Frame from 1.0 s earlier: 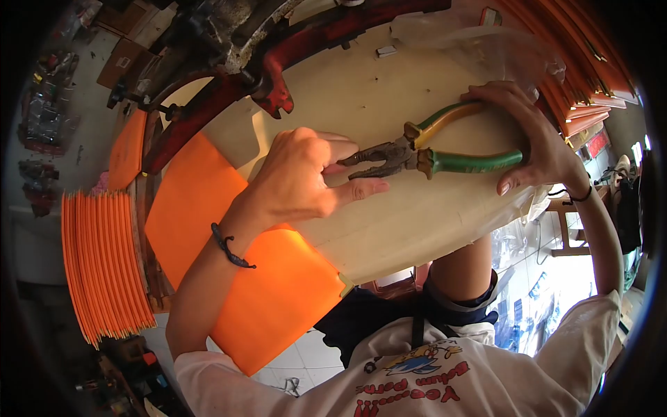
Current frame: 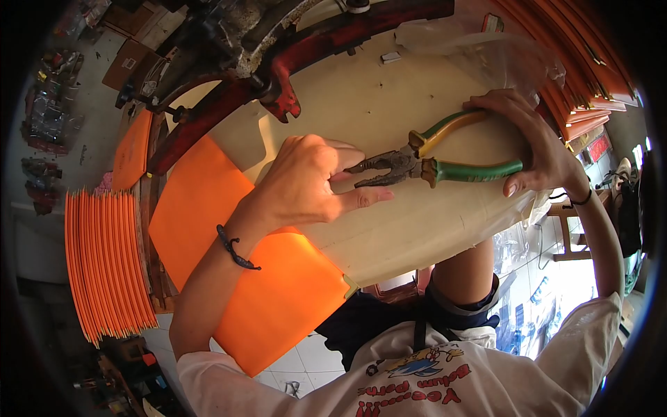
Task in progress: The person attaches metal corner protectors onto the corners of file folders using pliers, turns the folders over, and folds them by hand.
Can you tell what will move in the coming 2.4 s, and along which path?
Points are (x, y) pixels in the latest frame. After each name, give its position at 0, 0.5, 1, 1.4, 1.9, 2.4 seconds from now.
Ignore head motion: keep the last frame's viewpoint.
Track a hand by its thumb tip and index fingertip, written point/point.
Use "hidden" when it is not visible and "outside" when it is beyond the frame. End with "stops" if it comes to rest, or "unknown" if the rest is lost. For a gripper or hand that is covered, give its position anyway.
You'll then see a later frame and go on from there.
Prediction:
left hand: (378, 196)/(336, 172) (373, 196)/(341, 171) (374, 195)/(337, 173) (391, 189)/(340, 167) (391, 198)/(350, 131) (381, 178)/(360, 145)
right hand: (501, 203)/(479, 100) (503, 202)/(480, 100) (502, 199)/(481, 106) (485, 190)/(477, 94) (488, 185)/(496, 124) (498, 149)/(498, 135)

